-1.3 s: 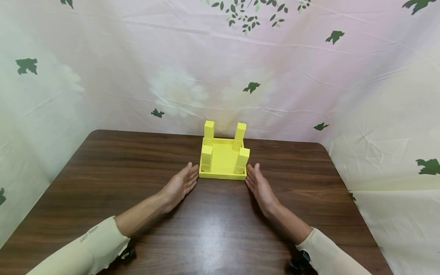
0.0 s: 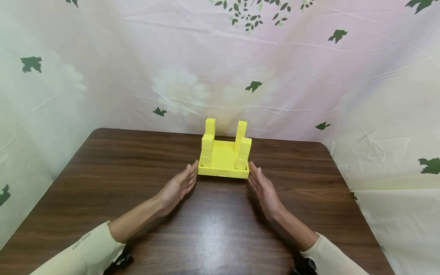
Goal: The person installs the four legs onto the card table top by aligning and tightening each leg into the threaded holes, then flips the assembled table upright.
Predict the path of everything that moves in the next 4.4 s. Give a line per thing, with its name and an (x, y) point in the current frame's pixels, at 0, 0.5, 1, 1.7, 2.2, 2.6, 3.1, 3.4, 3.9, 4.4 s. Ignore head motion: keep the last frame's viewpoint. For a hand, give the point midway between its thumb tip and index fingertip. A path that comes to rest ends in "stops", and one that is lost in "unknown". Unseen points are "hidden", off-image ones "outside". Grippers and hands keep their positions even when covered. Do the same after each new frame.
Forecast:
left hand: (196, 163) (196, 164) (197, 161) (196, 154) (195, 150) (196, 146) (197, 143) (198, 151) (205, 163) (208, 164)
right hand: (258, 165) (260, 165) (263, 165) (264, 160) (264, 156) (264, 152) (262, 150) (259, 155) (255, 170) (248, 170)

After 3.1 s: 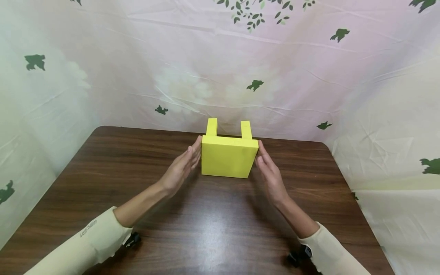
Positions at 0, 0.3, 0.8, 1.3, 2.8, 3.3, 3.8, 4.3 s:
small yellow table: (229, 151) (229, 151) (229, 151) (228, 150) (230, 143) (230, 140) (229, 142) (228, 145)
left hand: (198, 141) (199, 149) (206, 161) (209, 163) (213, 141) (213, 134) stops
right hand: (263, 149) (260, 154) (255, 169) (249, 169) (253, 144) (254, 138) stops

